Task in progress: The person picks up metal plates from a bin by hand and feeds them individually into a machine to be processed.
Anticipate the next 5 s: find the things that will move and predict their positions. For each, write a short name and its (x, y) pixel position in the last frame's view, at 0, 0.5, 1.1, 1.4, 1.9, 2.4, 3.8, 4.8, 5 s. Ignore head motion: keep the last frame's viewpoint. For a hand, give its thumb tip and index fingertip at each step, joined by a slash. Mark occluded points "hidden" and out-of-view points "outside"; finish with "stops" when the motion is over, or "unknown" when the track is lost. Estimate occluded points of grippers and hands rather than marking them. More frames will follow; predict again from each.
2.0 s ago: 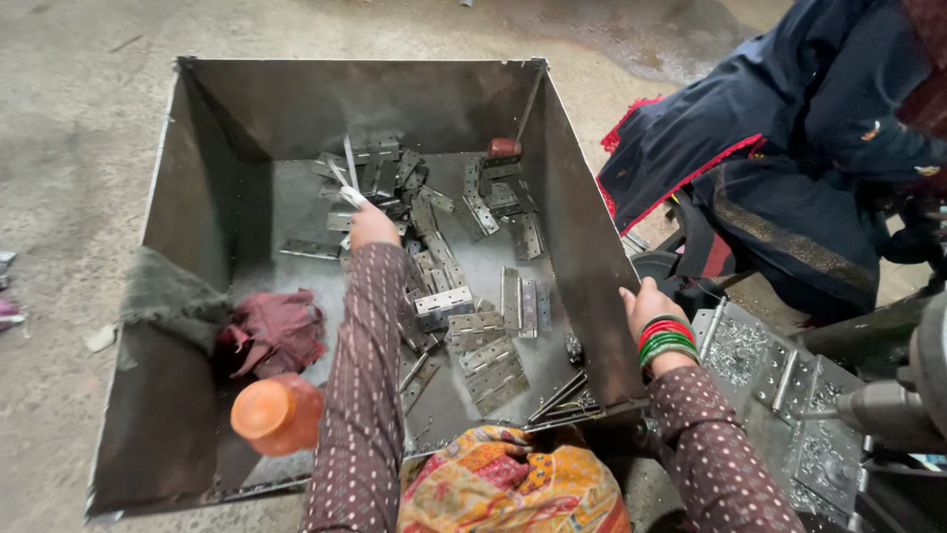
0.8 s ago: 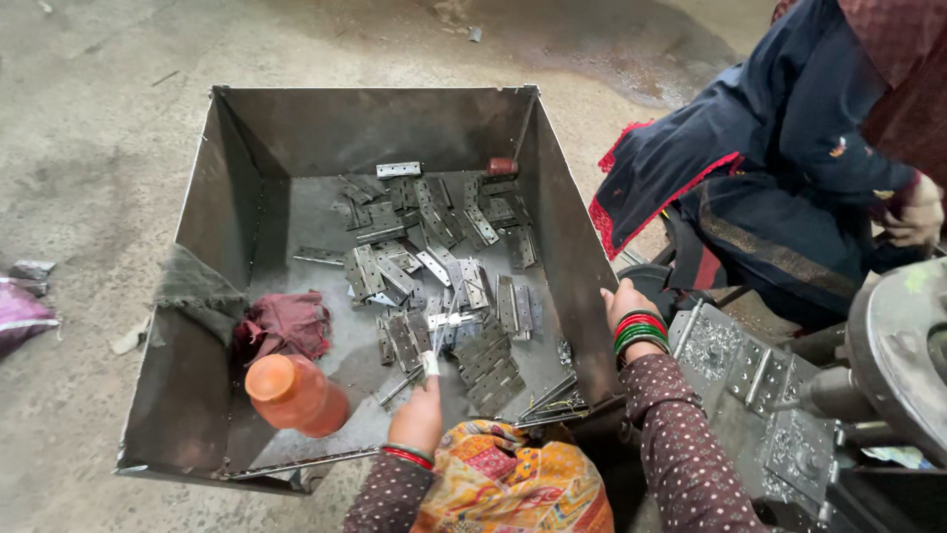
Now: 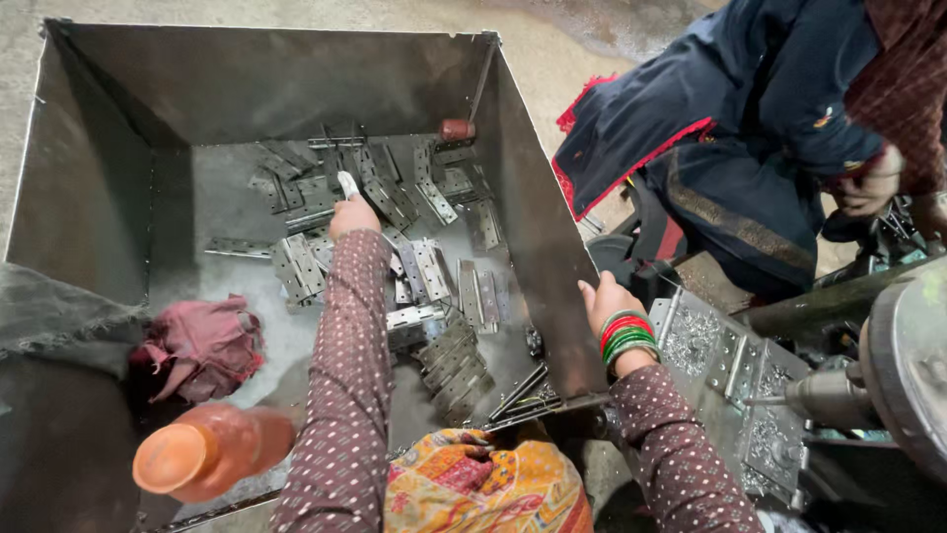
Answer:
wire loop rake tool: (336, 157) (349, 266) (340, 193) (354, 252) (403, 385) (431, 257) (554, 217) stops
left hand: (358, 209)/(350, 209) (350, 343)/(346, 323) (360, 231)/(357, 233) (363, 316)/(360, 314) (393, 484)/(391, 456) (431, 311)/(429, 307) (494, 347)/(489, 316) (412, 381)/(408, 358) (440, 383)/(445, 367)

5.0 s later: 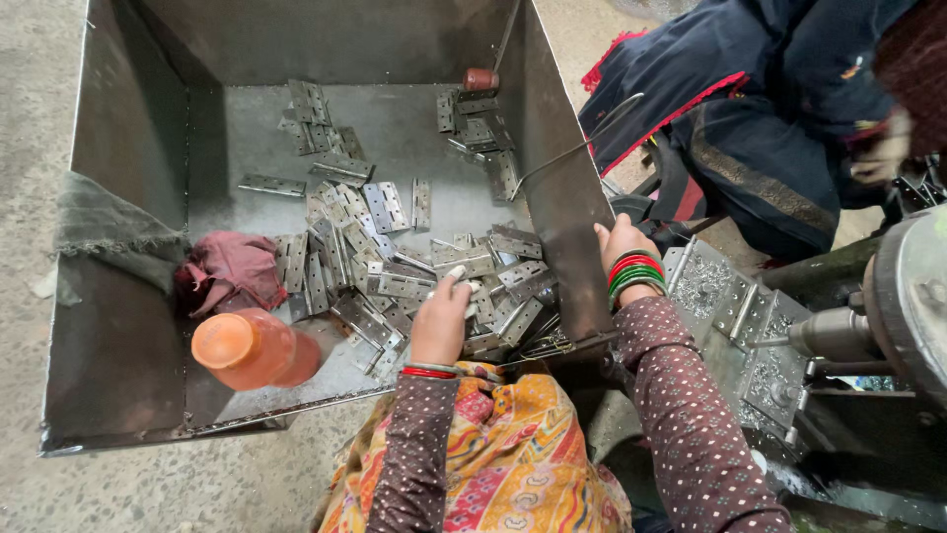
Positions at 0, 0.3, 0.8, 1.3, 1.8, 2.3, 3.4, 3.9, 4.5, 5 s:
steel hinge plate: (469, 266) (469, 266) (469, 266) (469, 266) (458, 286) (500, 348) (687, 369) (695, 348) (697, 334) (711, 326)
machine lever handle: hidden hidden hidden hidden hidden hidden (686, 492) (640, 511) stops
left hand: (459, 304)/(464, 289) (454, 307)/(461, 280) (444, 308)/(441, 283) (445, 313)/(448, 290) (430, 305)/(413, 278) (483, 365)/(463, 332) (708, 449)/(701, 419) (705, 421)/(698, 397) (703, 404)/(699, 383) (711, 392)/(704, 375)
right hand: (597, 226)/(621, 230) (597, 227)/(621, 231) (596, 228)/(621, 231) (598, 227)/(625, 228) (607, 230)/(630, 232) (623, 418)/(644, 388) (685, 518)/(706, 526) (626, 524)/(648, 528) (621, 520)/(643, 521) (629, 524)/(644, 528)

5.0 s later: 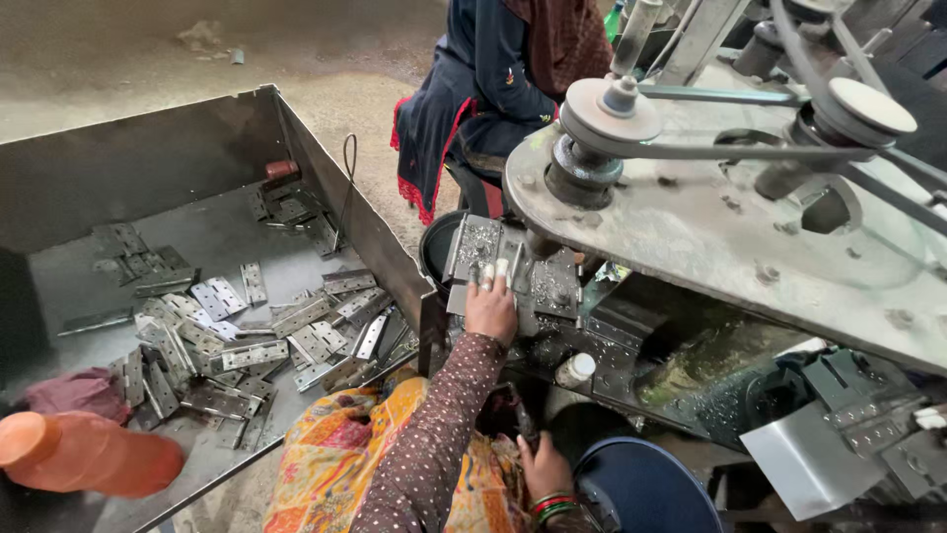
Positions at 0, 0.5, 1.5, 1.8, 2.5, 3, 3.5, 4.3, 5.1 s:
steel hinge plate: (507, 258) (506, 250) (507, 284) (507, 282) (503, 283) (502, 277) (503, 271) (504, 260) (504, 256)
machine lever handle: (525, 422) (528, 416) (528, 402) (529, 405) (526, 420) (522, 417) (524, 419) (526, 412) (527, 402)
left hand: (509, 298)/(504, 290) (510, 293)/(507, 290) (511, 327)/(513, 313) (509, 321)/(510, 310) (506, 317)/(504, 296) (504, 322)/(502, 310) (506, 310)/(506, 303) (506, 306)/(504, 304) (503, 299)/(502, 293)
right hand: (519, 431)/(538, 432) (521, 429)/(541, 430) (529, 417)/(546, 428) (528, 416)/(547, 424) (524, 428)/(546, 425) (518, 433)/(538, 429) (521, 434)/(540, 439) (525, 427)/(545, 430) (529, 417)/(553, 416)

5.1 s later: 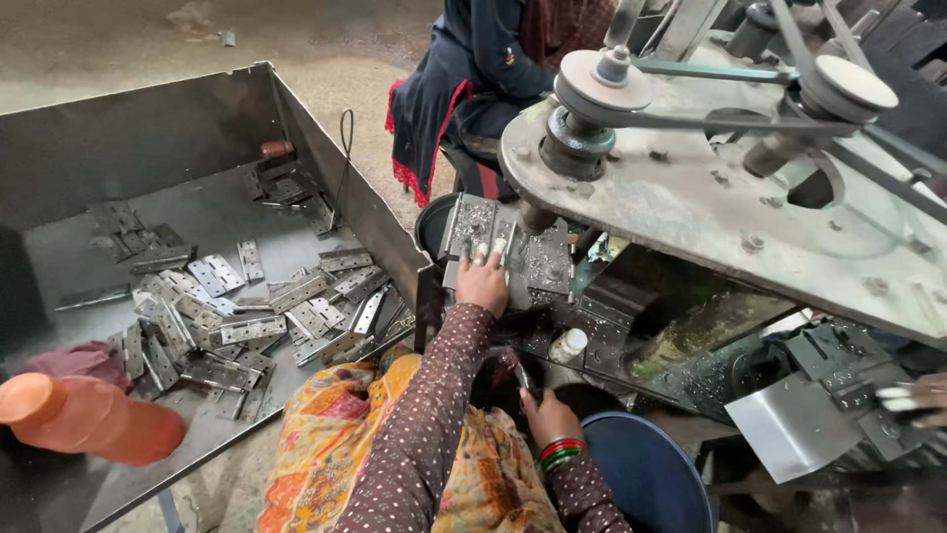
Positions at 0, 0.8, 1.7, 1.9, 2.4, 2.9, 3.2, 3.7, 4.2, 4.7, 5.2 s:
steel hinge plate: hidden hidden hidden hidden (359, 298) (503, 284) (503, 282) (502, 264) (507, 252) (506, 238) (509, 234)
machine lever handle: (524, 379) (523, 390) (529, 386) (536, 379) (535, 380) (528, 381) (526, 381) (522, 398) (520, 399) (520, 396) (528, 395)
left hand: (501, 276)/(500, 271) (502, 279)/(501, 281) (478, 309)/(481, 289) (405, 325)/(391, 306) (333, 318)/(336, 305) (501, 328)/(512, 308) (506, 320)/(504, 306) (503, 301)/(500, 287) (506, 282)/(502, 273) (505, 275)/(501, 268) (509, 275)/(507, 274)
right hand: (526, 393)/(549, 393) (522, 403)/(541, 407) (531, 402)/(551, 407) (539, 392)/(554, 401) (539, 394)/(556, 406) (532, 396)/(547, 405) (528, 398)/(551, 409) (518, 411)/(535, 409) (519, 410)/(537, 410) (519, 411)/(533, 413) (523, 409)/(542, 418)

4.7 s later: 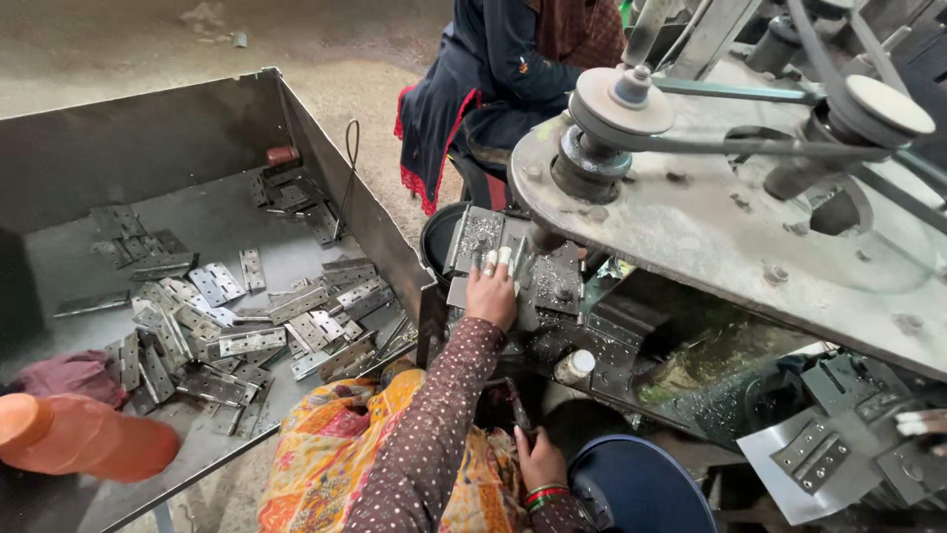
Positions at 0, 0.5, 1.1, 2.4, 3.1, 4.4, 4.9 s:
steel hinge plate: (511, 253) (514, 249) (517, 286) (507, 282) (506, 272) (513, 253) (517, 246)
machine lever handle: (519, 413) (528, 412) (531, 391) (525, 406) (520, 414) stops
left hand: (509, 290)/(505, 283) (512, 291)/(511, 289) (510, 342)/(511, 326) (512, 318)/(508, 302) (509, 310)/(505, 300) (507, 301)/(506, 295) (512, 303)/(510, 303)
right hand: (518, 429)/(532, 431) (522, 427)/(541, 437) (530, 404)/(551, 414) (522, 425)/(539, 435) (514, 429)/(529, 434) (520, 427)/(540, 428) (521, 427)/(534, 434)

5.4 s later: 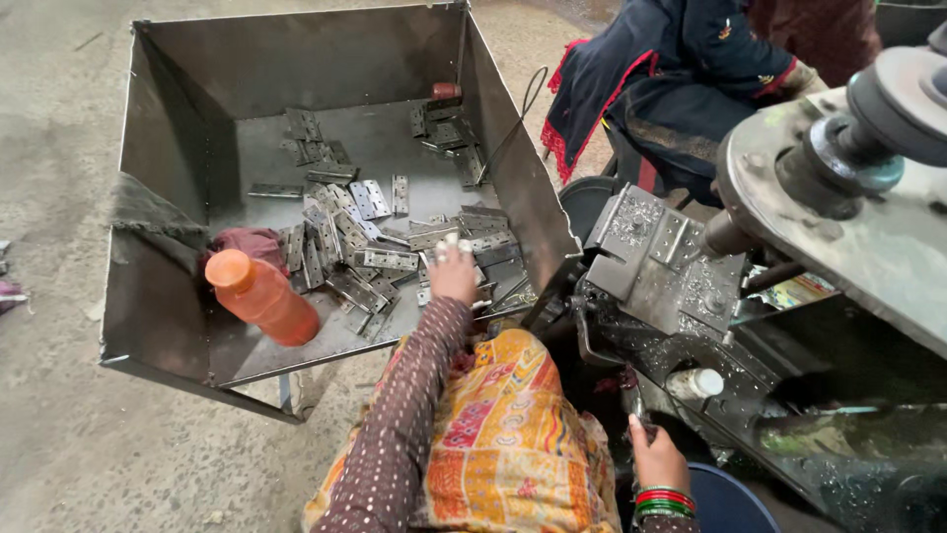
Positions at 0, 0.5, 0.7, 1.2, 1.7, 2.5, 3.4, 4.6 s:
steel hinge plate: hidden (442, 254) (424, 242) (632, 298) (645, 296) (649, 271) (655, 258) (648, 279)
machine lever handle: (638, 404) (635, 404) (636, 403) (625, 398) (626, 402) (618, 412) (624, 404) (630, 405)
left hand: (469, 270)/(465, 243) (430, 255)/(429, 251) (408, 247)/(394, 236) (610, 305)/(595, 280) (658, 336)/(643, 313) (657, 303)/(644, 286) (645, 291)/(643, 280) (630, 328)/(627, 322)
right hand: (635, 420)/(643, 433) (634, 419)/(643, 435) (634, 417)/(646, 432) (623, 417)/(642, 429) (625, 415)/(638, 429) (611, 427)/(621, 436) (620, 422)/(639, 442) (623, 421)/(638, 435)

